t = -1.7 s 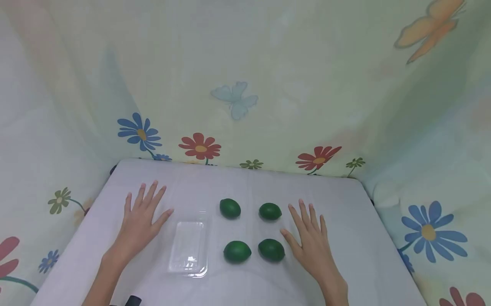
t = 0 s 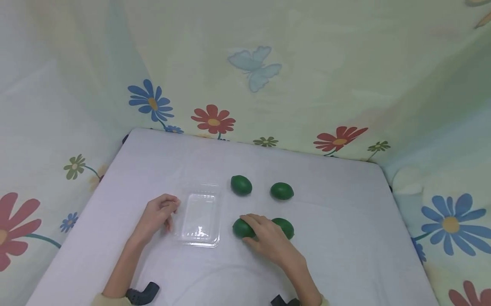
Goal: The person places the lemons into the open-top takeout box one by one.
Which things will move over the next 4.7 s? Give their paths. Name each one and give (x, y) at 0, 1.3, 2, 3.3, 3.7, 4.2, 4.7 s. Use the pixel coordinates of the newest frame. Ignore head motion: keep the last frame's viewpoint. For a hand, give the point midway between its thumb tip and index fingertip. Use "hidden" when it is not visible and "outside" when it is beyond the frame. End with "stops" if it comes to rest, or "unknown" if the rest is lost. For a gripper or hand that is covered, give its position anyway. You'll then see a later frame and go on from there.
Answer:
green lemon: (245, 228) (248, 222) (203, 224) (192, 230) stops
right hand: (253, 228) (255, 224) (210, 226) (198, 232) (198, 230) (235, 223) (284, 227)

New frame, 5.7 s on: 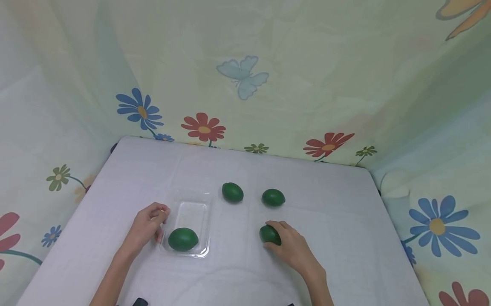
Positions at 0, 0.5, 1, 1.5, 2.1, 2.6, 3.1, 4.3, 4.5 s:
green lemon: (272, 235) (265, 229) (233, 218) (191, 216) (185, 218) stops
right hand: (276, 234) (269, 228) (238, 217) (196, 215) (189, 217) (190, 218) (191, 218) (236, 206) (240, 195)

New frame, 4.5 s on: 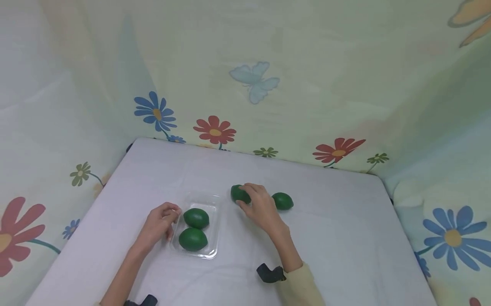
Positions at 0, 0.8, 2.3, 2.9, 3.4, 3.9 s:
green lemon: (241, 195) (240, 193) (197, 200) stops
right hand: (249, 196) (246, 191) (201, 199) (235, 197) (283, 197) (288, 201)

